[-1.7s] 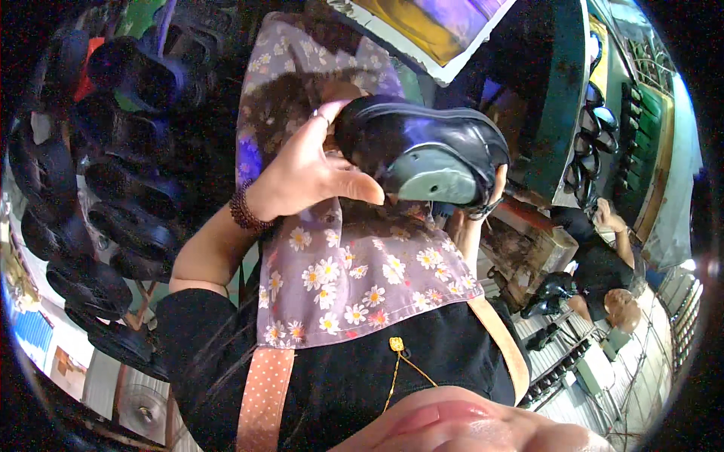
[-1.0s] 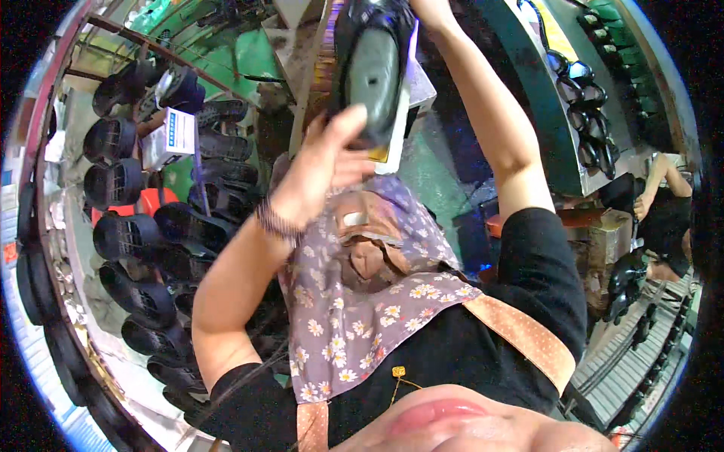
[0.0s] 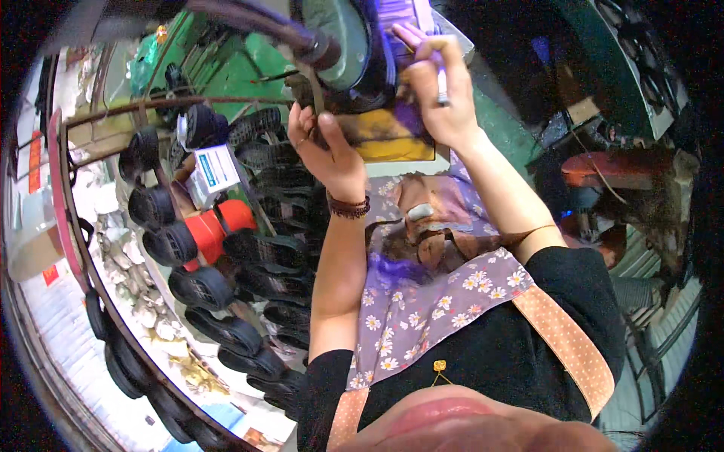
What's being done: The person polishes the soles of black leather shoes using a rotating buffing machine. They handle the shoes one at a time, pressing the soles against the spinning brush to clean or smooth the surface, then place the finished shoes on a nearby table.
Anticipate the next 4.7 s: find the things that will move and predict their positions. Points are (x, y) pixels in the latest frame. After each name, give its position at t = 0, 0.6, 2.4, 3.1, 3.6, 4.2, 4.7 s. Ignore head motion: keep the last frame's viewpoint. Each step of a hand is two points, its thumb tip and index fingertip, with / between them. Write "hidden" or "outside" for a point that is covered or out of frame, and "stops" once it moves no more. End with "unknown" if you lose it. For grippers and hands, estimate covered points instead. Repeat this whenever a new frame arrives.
black leather shoe on a green last: (345, 43) (311, 40) (302, 69) (336, 11) (292, 65) (291, 28) outside
black rubber sole: (373, 85) (358, 72) (354, 88) (363, 36) (349, 77) (344, 67) (334, 49)
black and gold marking pen: (441, 81) (430, 28) (421, 65) (566, 61) (400, 62) (242, 35) hidden
swivelling shoe press with yellow padded platform: (390, 96) (383, 96) (373, 119) (386, 63) (381, 122) (382, 71) (391, 70)
left hand: (320, 116)/(298, 106) (274, 144)/(267, 128) (270, 150)/(282, 132) (466, 113)/(471, 79) (361, 119)/(313, 102) (363, 133)/(312, 109) (382, 102)/(303, 91)
right hand: (397, 71)/(416, 43) (425, 9)/(403, 4) (418, 50)/(401, 43) (516, 7)/(495, 2) (387, 40)/(385, 37) (260, 102)/(262, 85) (498, 35)/(488, 11)

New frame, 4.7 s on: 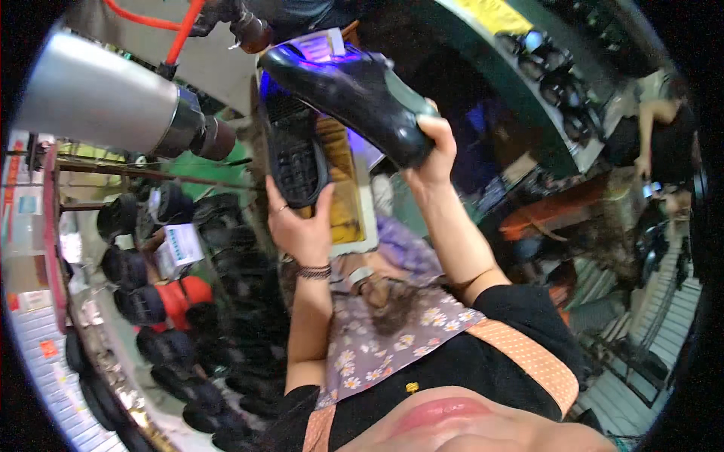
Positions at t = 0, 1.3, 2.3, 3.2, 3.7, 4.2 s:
black leather shoe on a green last: (353, 99) (532, 13) (487, 28) hidden hidden hidden
black leather shoe on a green last: hidden hidden (627, 201) (303, 207) (356, 189) (369, 199)
black rubber sole: (292, 141) (285, 132) (286, 132) (285, 125) (276, 127) (274, 178)
black and gold marking pen: hidden hidden hidden (376, 227) (422, 211) (435, 234)
swivelling shoe press with yellow padded platform: (337, 158) (334, 139) (326, 136) (307, 194) stops
left hand: (330, 187)/(267, 178) (318, 206)/(257, 197) (316, 199)/(294, 193) (264, 193)/(302, 168) (268, 112)/(251, 115) (260, 179)/(246, 134)
right hand: (420, 122)/(413, 101) (551, 10)/(542, 7) (629, 197)/(640, 190) (348, 270)/(340, 185) (381, 235)/(381, 187) (398, 256)/(388, 210)

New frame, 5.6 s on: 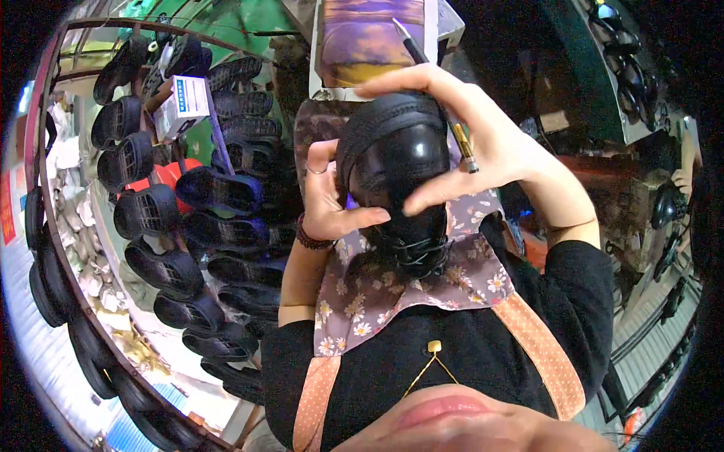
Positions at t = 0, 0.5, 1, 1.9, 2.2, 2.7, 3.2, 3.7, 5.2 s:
black leather shoe on a green last: (398, 186) (461, 148) (442, 170) outside outside outside outside outside (362, 1)
black rubber sole: (379, 111) (434, 84) (410, 129) (382, 32) (378, 25) (378, 25) (399, 16) (380, 17) (453, 38)
black and gold marking pen: (438, 96) hidden hidden hidden outside (447, 24) outside (439, 24) (501, 56)
swivelling shoe press with yellow padded platform: (373, 40) (373, 40) (373, 40) (373, 40) (373, 40) (373, 40) (439, 45) (423, 56) (500, 68)
left hand: (388, 218)/(340, 136) (322, 158)/(380, 143) (381, 218)/(356, 156) outside/(374, 31) (305, 1)/(312, 20) (308, 71)/(291, 41) (286, 81)/(277, 74) (263, 80)/(270, 82) (292, 96)/(337, 85)
right hand: (414, 202)/(379, 84) (529, 87)/(522, 62) (512, 168)/(511, 152) outside outside (406, 28)/outside outside (435, 6)/(418, 1) (495, 42)/(482, 40)

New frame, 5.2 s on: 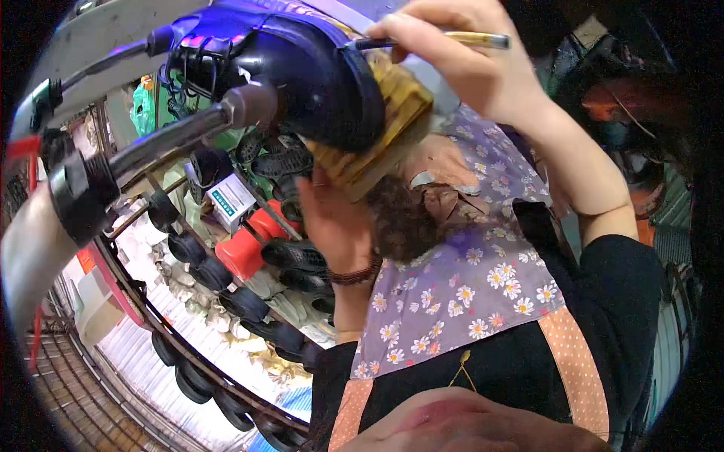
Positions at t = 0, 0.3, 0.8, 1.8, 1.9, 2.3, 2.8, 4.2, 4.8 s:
black leather shoe on a green last: (277, 73) (225, 68) (247, 88) outside hidden hidden hidden hidden hidden
black leather shoe on a green last: hidden hidden hidden hidden hidden hidden hidden (323, 171) (334, 184)
black rubber sole: (353, 73) (261, 71) (295, 87) (226, 62) (222, 63) (226, 70) (244, 55) (236, 37) (232, 121)
black and gold marking pen: (428, 41) (380, 45) (319, 59) hidden hidden hidden hidden (307, 14) (321, 153)
swivelling shoe press with yellow padded platform: (385, 107) (282, 92) (341, 130) (295, 50) (281, 49) (282, 58) (292, 46) (255, 189) (255, 189)
left hand: (284, 180)/(322, 141) (375, 139)/(392, 70) (330, 111)/(268, 113) (325, 112)/(251, 129) (327, 116)/(250, 136) (326, 116)/(255, 131) (317, 78)/(250, 98) (302, 184)/(312, 149) (312, 201)/(335, 164)
right hand: (407, 33)/(398, 35) outside (299, 41)/(301, 41) unknown

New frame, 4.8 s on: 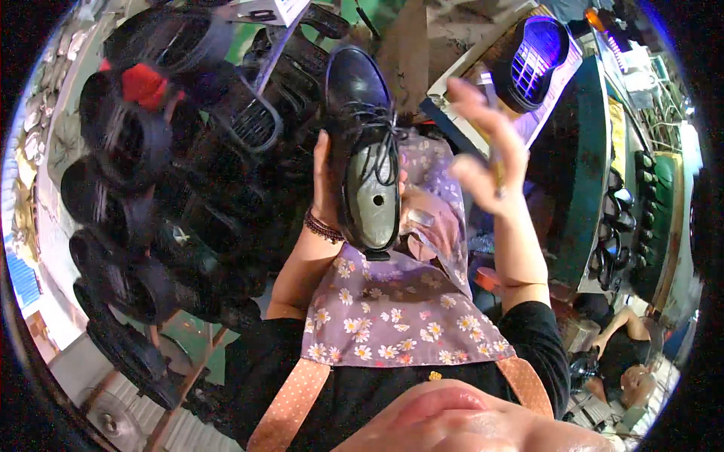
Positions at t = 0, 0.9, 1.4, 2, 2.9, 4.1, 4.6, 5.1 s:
black leather shoe on a green last: (362, 147) (536, 229) (525, 182) (501, 77) (510, 107) (396, 202) (406, 207) (403, 205)
black rubber sole: (532, 62) (497, 74) (368, 99) (199, 320) (183, 292) hidden hidden hidden
black rubber sole: hidden hidden hidden hidden (130, 334) (341, 117) (363, 142) (384, 148)
black and gold marking pen: (494, 147) hidden hidden hidden hidden hidden (457, 226) hidden
left hand: (315, 130)/(390, 139) (499, 59)/(460, 20) (356, 113)/(348, 71) (182, 324)/(172, 313) (155, 278)/(157, 272) (346, 180)/(361, 149) (368, 229)/(365, 164) (398, 223)/(389, 159)
right hand: (443, 159)/(459, 98) (521, 308)/(506, 243) (517, 220)/(516, 187) (514, 92)/(518, 74) (522, 141)/(532, 115) (400, 278)/(443, 215) (397, 269)/(446, 211) (412, 298)/(443, 233)

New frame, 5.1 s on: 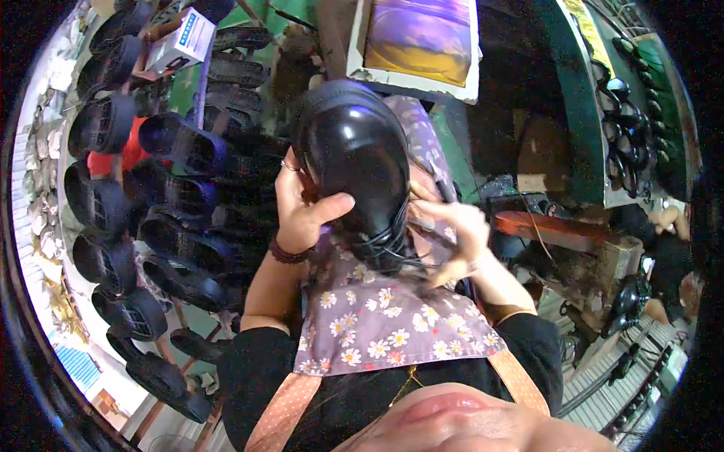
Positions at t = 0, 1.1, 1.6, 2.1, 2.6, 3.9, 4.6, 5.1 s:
black leather shoe on a green last: (362, 175) (451, 184) (436, 184) (414, 243) (449, 133) (366, 8) outside (319, 4)
black rubber sole: (311, 124) (399, 161) (378, 166) (406, 203) (362, 160) (425, 47) (395, 42) (387, 46)
black and gold marking pen: hidden hidden hidden hidden (560, 90) (499, 59) (483, 49) (447, 70)
swivelling shoe press with yellow padded platform: (419, 40) (419, 40) (419, 40) (419, 40) (419, 40) (419, 40) (400, 81) (388, 91)
left hand: (354, 199)/(324, 133) (385, 229)/(383, 168) (383, 210)/(365, 160) (362, 278)/(332, 194) (389, 232)/(335, 144) (303, 84)/(286, 65) (246, 92)/(235, 78) (253, 82)/(267, 70)
right hand: (416, 274)/(427, 190) (521, 195)/(510, 185) (505, 194)/(494, 184) (475, 236)/(494, 206) (523, 65)/(536, 34) (528, 56)/(490, 31) (485, 31)/(471, 23) (446, 58)/(441, 49)

